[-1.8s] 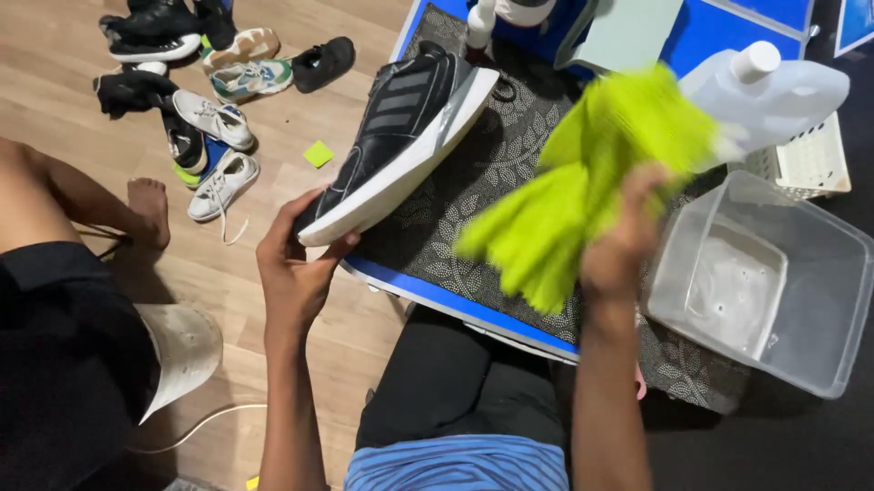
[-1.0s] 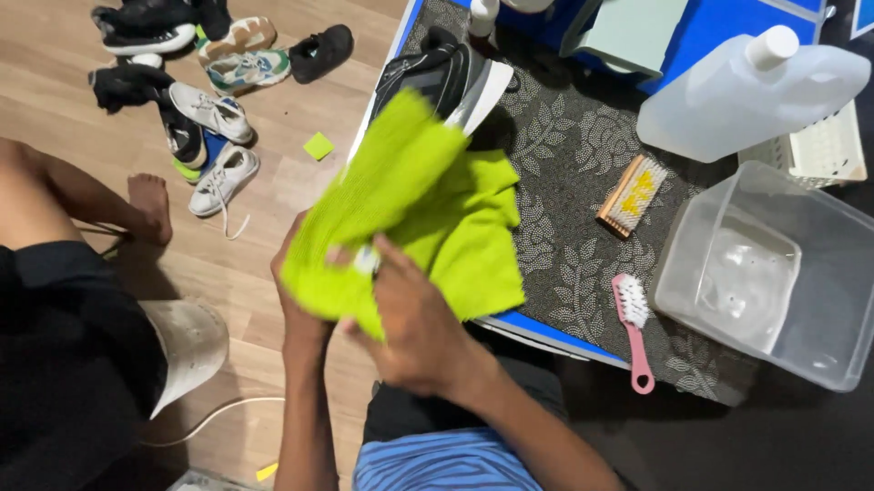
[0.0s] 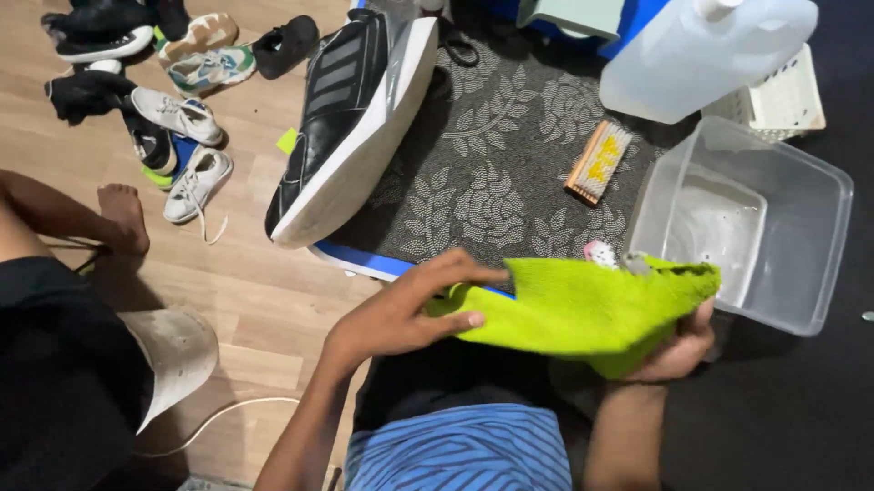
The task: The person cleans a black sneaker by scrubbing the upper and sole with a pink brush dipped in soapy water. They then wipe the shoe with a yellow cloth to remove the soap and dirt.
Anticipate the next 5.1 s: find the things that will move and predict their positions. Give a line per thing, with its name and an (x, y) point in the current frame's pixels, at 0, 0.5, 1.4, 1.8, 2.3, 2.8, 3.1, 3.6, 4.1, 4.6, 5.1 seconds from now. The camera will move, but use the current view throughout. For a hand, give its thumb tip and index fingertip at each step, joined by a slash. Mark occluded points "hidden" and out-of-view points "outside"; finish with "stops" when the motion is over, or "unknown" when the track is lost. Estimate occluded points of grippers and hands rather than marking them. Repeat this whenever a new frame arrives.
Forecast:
black sneaker with white sole: (352, 125) (352, 125) (352, 125) (352, 125) (386, 125) (459, 156) (481, 181) (490, 171) (500, 175) (475, 192) (487, 199)
yellow-green cloth: (584, 311) (578, 367) (497, 209) (495, 200) stops
pink brush: (602, 256) (602, 256) (602, 256) (602, 256) (616, 290) (811, 302) (764, 225) (801, 255) (809, 303) (768, 285) (772, 273)
left hand: (483, 319)/(510, 278) (536, 348)/(534, 345) (413, 142)/(492, 93) (361, 267)/(334, 271) (367, 225)/(327, 195) (396, 257)/(392, 247) (412, 248)/(438, 245) (492, 242)/(496, 202) (525, 188)/(525, 186) (454, 134)/(463, 155) (475, 154)/(474, 175)
right hand: (707, 306)/(665, 267) (692, 331)/(620, 388) (568, 131)/(589, 146) (554, 252)/(569, 218) (617, 321)/(631, 302) (802, 331)/(803, 314) (781, 247)/(779, 229) (802, 272)/(815, 255) (809, 319)/(820, 303) (768, 294)/(783, 278) (780, 296)/(788, 275)

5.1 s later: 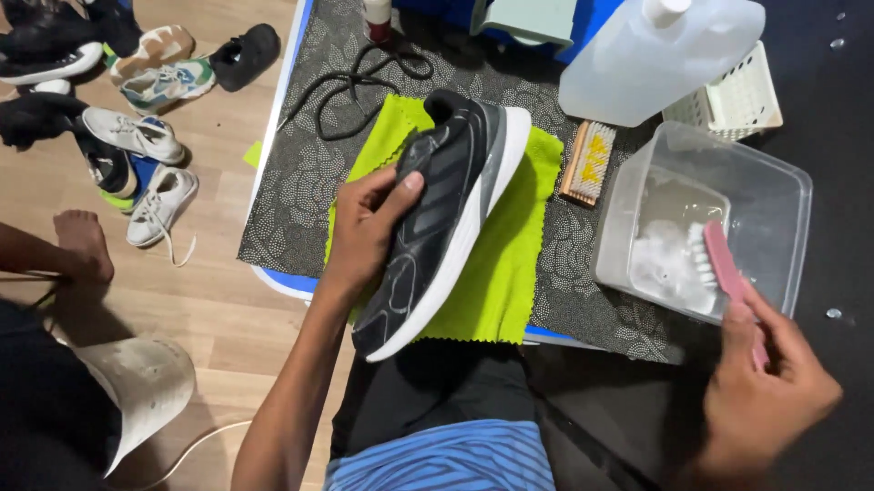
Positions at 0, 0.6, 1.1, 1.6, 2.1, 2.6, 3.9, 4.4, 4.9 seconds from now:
black sneaker with white sole: (440, 221) (448, 234) (451, 237) (459, 225) (460, 226) (428, 220) (429, 228) (436, 231) (437, 231)
pink brush: (731, 284) (506, 226) (498, 223) (451, 267) (456, 271) (460, 244) (422, 266) (439, 261) (460, 238)
left hand: (419, 178)/(421, 199) (408, 227)/(427, 247) (405, 231)/(427, 237) (403, 219)/(425, 220) (410, 217)/(433, 214) (426, 264)/(427, 225) (392, 216)/(390, 252) (404, 206)/(413, 234) (416, 192)/(419, 225)
right hand: (742, 304)/(749, 282) (521, 255)/(526, 229) (517, 241)/(527, 220) (471, 277)/(480, 266) (463, 290)/(479, 265) (465, 292)/(478, 238) (441, 322)/(443, 253) (447, 311)/(453, 239) (476, 278)/(466, 209)

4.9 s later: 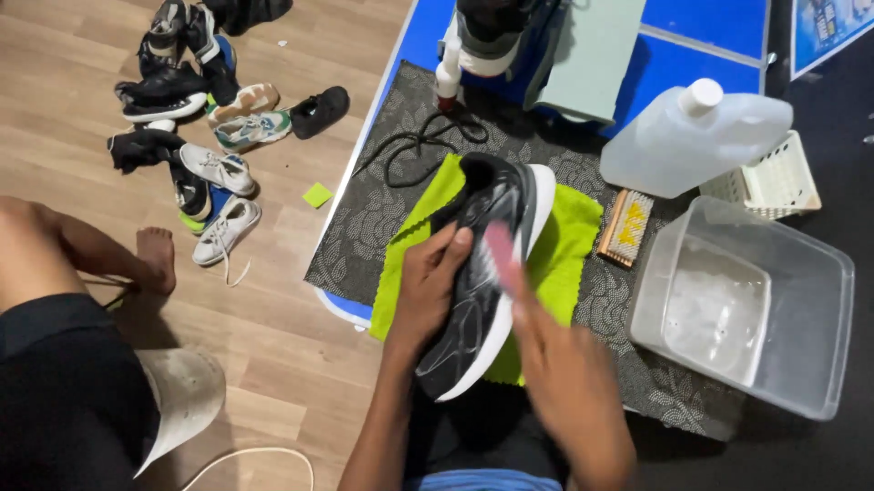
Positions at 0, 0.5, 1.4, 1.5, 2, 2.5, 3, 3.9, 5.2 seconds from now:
black sneaker with white sole: (481, 270) (457, 255) (458, 259) (458, 259) (461, 258) (460, 258) (460, 256) (464, 257) (477, 271)
pink brush: (508, 270) (502, 236) (499, 228) (506, 226) (507, 243) (504, 248) (499, 247) (497, 225) (644, 265)
left hand: (468, 232)/(466, 261) (417, 221)/(440, 223) (405, 221)/(436, 208) (411, 221)/(444, 206) (408, 221)/(440, 205) (410, 222)/(441, 207) (398, 219)/(447, 208) (396, 219)/(453, 212) (399, 257)/(480, 215)
right hand: (514, 314)/(510, 252) (526, 248)/(516, 235) (508, 239)/(508, 232) (519, 231)/(515, 230) (518, 252)/(515, 242) (516, 259)/(513, 246) (511, 261)/(509, 248) (507, 241)/(512, 226) (659, 293)/(672, 258)

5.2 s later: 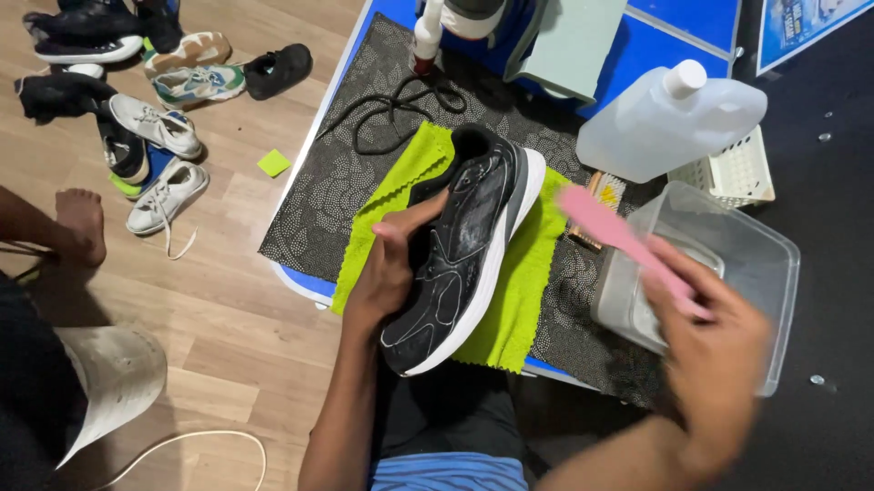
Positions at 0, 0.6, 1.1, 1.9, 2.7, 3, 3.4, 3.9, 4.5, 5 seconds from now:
black sneaker with white sole: (462, 248) (456, 244) (449, 245) (481, 265) (499, 269) (503, 265) (487, 273) (472, 256) (471, 254) (479, 253)
pink brush: (628, 248) (675, 309) (708, 359) (706, 358) (549, 309) (542, 316) (526, 309) (545, 250) (533, 266) (509, 296)
left hand: (380, 229)/(464, 188) (414, 205)/(433, 183) (422, 202)/(436, 199) (456, 221)/(485, 209) (525, 368)/(503, 276) (478, 349)/(487, 286) (506, 309)/(479, 255) (488, 275)/(467, 233) (487, 272)/(468, 234) (467, 301)/(471, 236)
right hand: (643, 277)/(655, 243) (693, 322)/(689, 358) (729, 377)/(729, 365) (702, 396)/(727, 362) (561, 329)/(561, 309) (555, 335)/(559, 317) (536, 329)/(543, 305) (556, 281)/(566, 246) (544, 291)/(555, 260) (518, 312)/(526, 282)

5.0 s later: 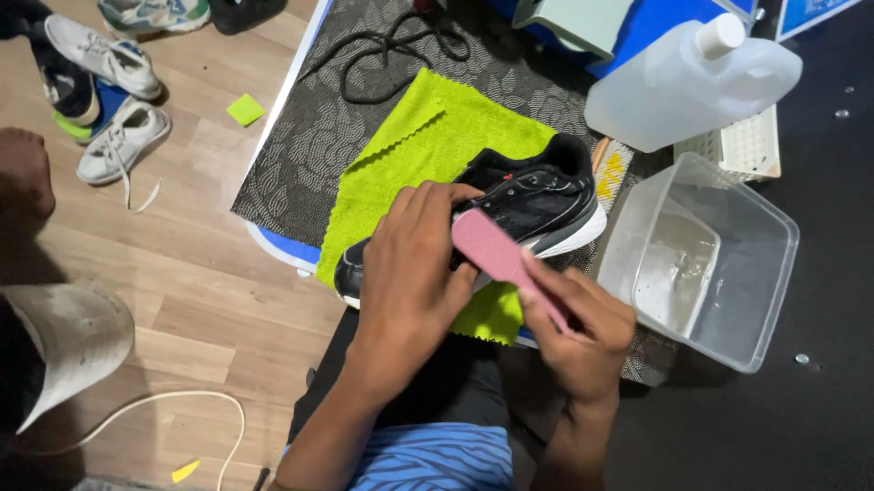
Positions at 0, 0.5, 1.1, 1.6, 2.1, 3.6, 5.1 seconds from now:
pink brush: (511, 269) (531, 247) (525, 249) (577, 236) (560, 231) (511, 265) (530, 261)
left hand: (468, 273)/(476, 201) (500, 245)/(477, 202) (498, 245)/(479, 206) (498, 246)/(477, 199) (502, 248)/(481, 203) (450, 187)/(449, 147) (469, 194)/(461, 161)
right hand: (520, 286)/(531, 254) (537, 271)/(554, 245) (531, 272)/(547, 247) (576, 256)/(595, 235) (562, 257)/(584, 233) (516, 290)/(529, 262) (532, 288)/(543, 267)

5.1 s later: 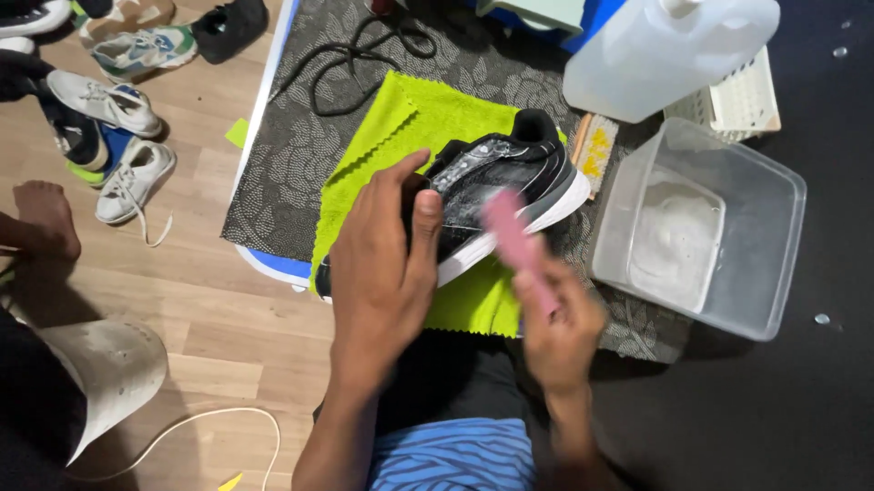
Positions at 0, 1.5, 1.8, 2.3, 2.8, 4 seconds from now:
black sneaker with white sole: (462, 207) (455, 218) (461, 217) (461, 186) (455, 187) (438, 165)
pink brush: (519, 251) (594, 276) (711, 248) (733, 273) (741, 293) (459, 246)
left hand: (431, 196)/(427, 162) (355, 209)/(423, 165) (491, 297)/(415, 165) (355, 269)/(380, 205) (396, 267)/(383, 210) (373, 196)/(349, 188)
right hand: (524, 278)/(533, 256) (602, 298)/(625, 288) (706, 246)/(725, 250) (729, 286)/(755, 265) (741, 309)/(759, 288) (466, 267)/(477, 248)

